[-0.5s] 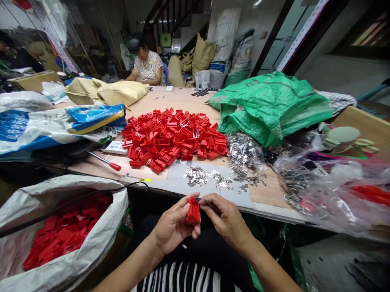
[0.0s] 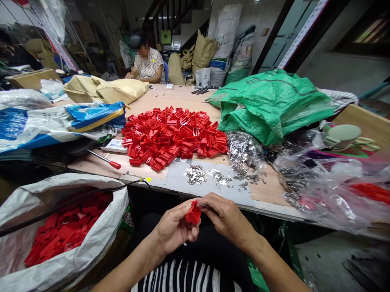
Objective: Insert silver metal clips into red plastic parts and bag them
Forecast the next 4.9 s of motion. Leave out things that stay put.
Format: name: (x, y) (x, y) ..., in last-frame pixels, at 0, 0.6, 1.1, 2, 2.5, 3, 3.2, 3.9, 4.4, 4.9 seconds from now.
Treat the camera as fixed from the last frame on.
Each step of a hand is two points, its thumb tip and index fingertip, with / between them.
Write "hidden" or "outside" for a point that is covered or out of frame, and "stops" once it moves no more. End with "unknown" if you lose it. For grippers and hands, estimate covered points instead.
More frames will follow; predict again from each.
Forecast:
red plastic part: (193, 214) (193, 213) (194, 221) (195, 208) (190, 206) (187, 203) (188, 202) (187, 196) (187, 195) (184, 189)
small yellow-handled metal pick tool: (206, 208) (208, 201) (209, 208) (208, 201) (215, 185) (214, 186) (213, 186) (212, 187) (202, 200) (205, 189)
left hand: (191, 203)/(201, 201) (190, 203)/(199, 197) (195, 209)/(202, 201) (198, 214)/(199, 201) (189, 203)/(191, 193) (185, 199)/(188, 191) (186, 197)/(188, 189) (187, 194)/(188, 183) (188, 195)/(188, 182) (191, 195)/(187, 181)
right hand: (203, 207)/(194, 205) (206, 202)/(202, 204) (198, 213)/(207, 214) (203, 207)/(200, 202) (208, 190)/(206, 187) (208, 181)/(206, 181) (208, 181)/(205, 179) (205, 186)/(203, 188) (195, 201)/(195, 205) (205, 190)/(198, 184)

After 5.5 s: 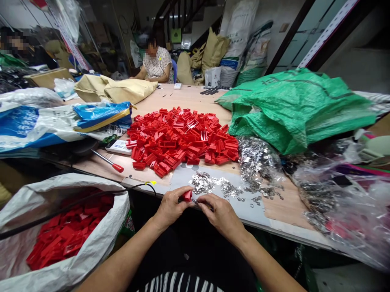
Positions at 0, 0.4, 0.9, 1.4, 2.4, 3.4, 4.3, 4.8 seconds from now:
red plastic part: (186, 195) (187, 196) (188, 196) (182, 202) (160, 226) hidden hidden hidden
left hand: (193, 203)/(195, 188) (193, 203)/(195, 189) (193, 203)/(195, 190) (192, 209)/(188, 198) (165, 221)/(158, 224) (165, 173)/(159, 163) (192, 223)/(194, 211) (195, 220)/(199, 215)
right hand: (202, 203)/(196, 202) (201, 203)/(196, 204) (199, 202)/(194, 204) (205, 210)/(200, 209) (211, 210)/(200, 207) (226, 212)/(219, 205) (221, 182)/(217, 179) (224, 184)/(221, 181)

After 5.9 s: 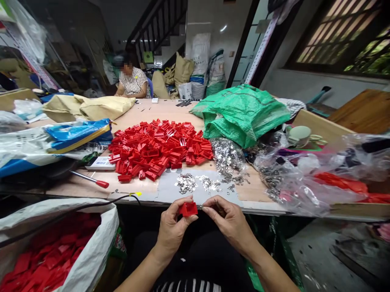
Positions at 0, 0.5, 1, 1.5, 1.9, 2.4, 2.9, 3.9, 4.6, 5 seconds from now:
red plastic part: (188, 209) (187, 211) (191, 213) (193, 220) (193, 222) (184, 211) (174, 207) (177, 202) (182, 205) (178, 199)
small yellow-handled metal pick tool: (215, 208) (206, 209) (213, 206) (208, 211) (208, 214) (206, 200) (205, 197) (203, 192) (201, 205) (197, 199)
left hand: (196, 216)/(192, 201) (196, 216)/(192, 202) (198, 219)/(195, 204) (200, 226)/(200, 212) (201, 229)/(198, 214) (188, 214)/(184, 205) (178, 208)/(174, 200) (179, 202)/(174, 189) (183, 206)/(179, 192) (186, 205)/(180, 195)
right hand: (204, 207)/(204, 209) (200, 210)/(197, 215) (200, 208)/(204, 209) (198, 216)/(203, 215) (201, 219)/(198, 215) (194, 204)/(196, 202) (198, 187)/(197, 190) (195, 194)/(195, 196) (192, 209)/(188, 206) (198, 199)/(189, 195)

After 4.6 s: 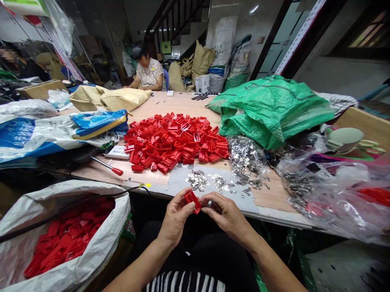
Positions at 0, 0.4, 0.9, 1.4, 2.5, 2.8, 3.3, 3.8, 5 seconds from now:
red plastic part: (193, 202) (189, 196) (189, 194) (191, 195) (193, 205) (194, 206) (135, 209) hidden hidden
small yellow-handled metal pick tool: (213, 205) (209, 198) (204, 200) (203, 201) hidden hidden hidden hidden hidden
left hand: (194, 203)/(190, 188) (197, 203)/(191, 191) (194, 200)/(196, 186) (197, 201)/(198, 188) (188, 198)/(190, 200) (190, 198)/(193, 200) (138, 207)/(136, 207) (129, 213)/(130, 201) (186, 211)/(185, 205)
right hand: (203, 208)/(199, 205) (210, 198)/(201, 193) (203, 199)/(198, 199) (204, 200)/(199, 201) (201, 209)/(192, 197) (202, 206)/(194, 202) (216, 192)/(208, 190) (226, 168)/(222, 163) (219, 182)/(216, 181)

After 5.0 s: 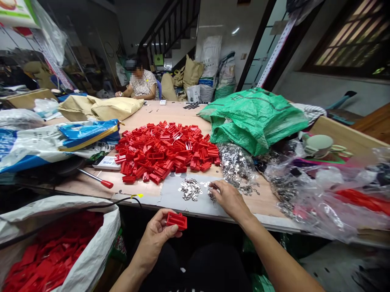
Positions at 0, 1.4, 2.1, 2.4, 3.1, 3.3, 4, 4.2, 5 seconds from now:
red plastic part: (177, 221) (180, 216) (182, 221) (188, 231) (193, 239) (192, 236) (181, 221) stops
small yellow-handled metal pick tool: hidden (200, 213) (203, 210) (202, 217) (206, 226) (204, 223) hidden hidden (199, 210)
left hand: (178, 223)/(176, 216) (183, 222)/(183, 208) (184, 225)/(185, 210) (190, 233)/(194, 220) (197, 248)/(199, 230) (195, 244)/(195, 228) (185, 225)/(182, 216) (186, 224)/(183, 215) (189, 223)/(187, 213)
right hand: (211, 190)/(208, 189) (192, 211)/(190, 214) (194, 211)/(194, 212) (191, 223)/(198, 222) (202, 236)/(202, 230) (201, 232)/(200, 226) (201, 190)/(202, 191) (202, 192)/(202, 191) (189, 210)/(189, 209)

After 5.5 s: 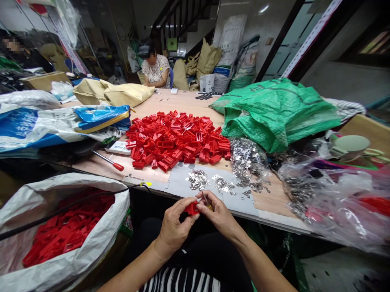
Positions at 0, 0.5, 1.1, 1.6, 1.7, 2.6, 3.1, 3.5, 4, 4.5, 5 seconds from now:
red plastic part: (192, 208) (191, 204) (187, 194) (189, 192) (189, 192) (189, 194) (188, 201) (189, 205) stops
small yellow-handled metal pick tool: (206, 201) (209, 201) (204, 199) (202, 199) (201, 199) (196, 199) hidden hidden hidden hidden hidden
left hand: (196, 214)/(198, 199) (194, 208)/(191, 191) (192, 199)/(193, 187) (193, 198)/(197, 185) (193, 198)/(197, 185) (193, 199)/(196, 188) (187, 195)/(185, 199) (186, 195)/(189, 199) (187, 198)/(189, 200) stops
right hand: (197, 203)/(197, 198) (202, 202)/(202, 203) (203, 199)/(198, 197) (200, 199)/(197, 199) (201, 199)/(197, 199) (200, 199)/(195, 198) (199, 206)/(193, 192) (196, 209)/(189, 199) (198, 210)/(190, 200) stops

